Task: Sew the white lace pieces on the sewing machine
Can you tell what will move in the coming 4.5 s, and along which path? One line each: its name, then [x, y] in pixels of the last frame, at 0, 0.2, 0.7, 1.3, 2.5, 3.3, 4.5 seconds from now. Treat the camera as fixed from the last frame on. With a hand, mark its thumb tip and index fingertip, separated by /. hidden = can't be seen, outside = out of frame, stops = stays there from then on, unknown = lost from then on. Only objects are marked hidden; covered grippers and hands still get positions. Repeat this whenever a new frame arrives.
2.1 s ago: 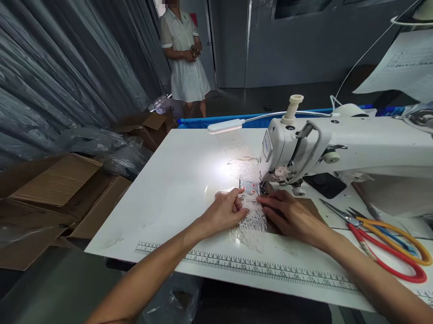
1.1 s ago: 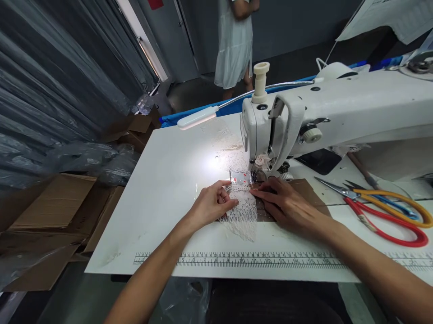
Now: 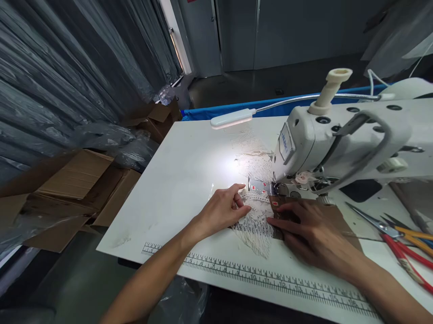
white lace piece: [256, 222] [260, 227] [261, 221] [266, 209] [265, 201] [265, 197] [266, 190]
left hand: [250, 206]/[250, 190] [263, 212]/[264, 207] [270, 218]/[271, 202] [271, 211]/[274, 196] [271, 211]/[274, 205] [274, 212]/[272, 195] [273, 221]/[269, 214]
right hand: [286, 233]/[267, 222] [286, 232]/[266, 222] [287, 232]/[267, 219] [287, 222]/[271, 208] [287, 222]/[271, 208] [285, 215]/[273, 200] [304, 214]/[288, 199]

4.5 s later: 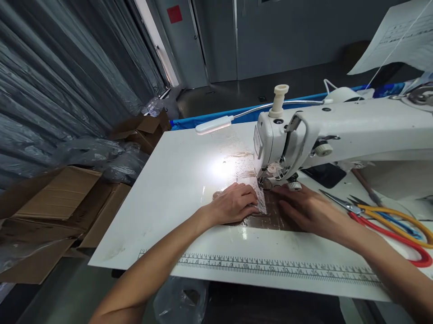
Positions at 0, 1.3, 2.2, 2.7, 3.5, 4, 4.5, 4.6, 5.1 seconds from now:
white lace piece: [252, 186] [253, 187] [251, 189] [251, 183] [247, 177] [245, 173] [243, 171] [243, 170] [240, 163]
left hand: [260, 213]/[256, 208] [260, 209]/[259, 211] [258, 211]/[259, 213] [262, 219]/[259, 215] [261, 213]/[259, 201] [261, 212]/[259, 194] [261, 211]/[260, 188] [261, 211]/[260, 188] [262, 209]/[258, 179]
right hand: [284, 203]/[271, 192] [277, 217]/[261, 210] [274, 208]/[261, 196] [276, 211]/[262, 205] [272, 203]/[262, 194] [273, 203]/[261, 192] [285, 188]/[277, 185] [283, 191]/[277, 188] [281, 196]/[276, 191]

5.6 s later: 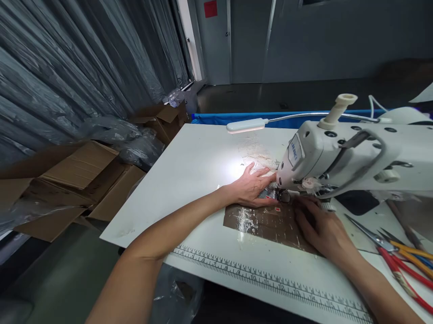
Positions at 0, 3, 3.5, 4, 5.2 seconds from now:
white lace piece: [261, 167] [243, 205] [241, 204] [236, 202] [231, 191]
scissors with red and yellow handles: [396, 256] hidden hidden [334, 227] [334, 227]
left hand: [278, 202]/[281, 180] [230, 194]/[229, 189] [229, 190]/[228, 188] [223, 189]/[220, 195] [223, 182]/[219, 184]

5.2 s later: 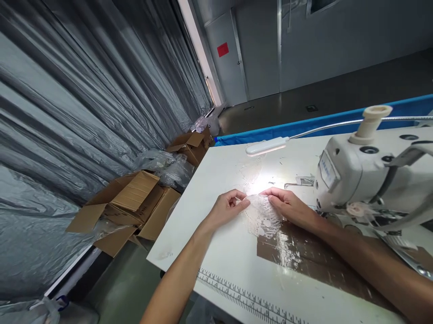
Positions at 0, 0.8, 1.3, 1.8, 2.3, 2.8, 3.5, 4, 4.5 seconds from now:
white lace piece: [261, 213] [267, 196] [269, 194] [263, 190] [260, 188] [260, 188] [247, 209] outside outside
scissors with red and yellow handles: [419, 268] [419, 268] [419, 268] [419, 268] [419, 268] [419, 268] [419, 268] [419, 268] outside
left hand: [251, 203]/[248, 204] [265, 185]/[263, 185] [265, 183]/[261, 187] [251, 185]/[254, 182] [249, 187]/[251, 177] [250, 193]/[252, 179] [246, 196]/[249, 196] outside/[336, 271] [331, 323]/[329, 264]
right hand: [267, 198]/[258, 201] [270, 186]/[265, 188] [273, 182]/[265, 187] [273, 200]/[265, 202] [273, 198]/[267, 202] [272, 199]/[267, 204] [260, 207]/[259, 210] outside outside

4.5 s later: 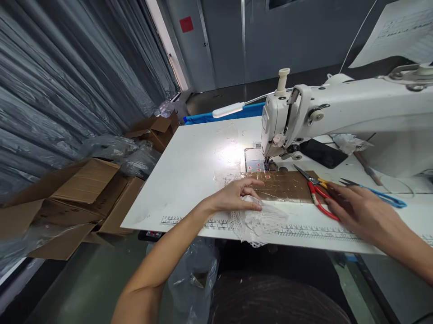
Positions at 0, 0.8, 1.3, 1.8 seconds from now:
scissors with red and yellow handles: [320, 190] [300, 223] stops
left hand: [264, 212]/[266, 187] [261, 209]/[261, 180] stops
right hand: [329, 201]/[326, 185] [284, 220]/[290, 213] [280, 222]/[292, 220] [285, 219]/[294, 219]

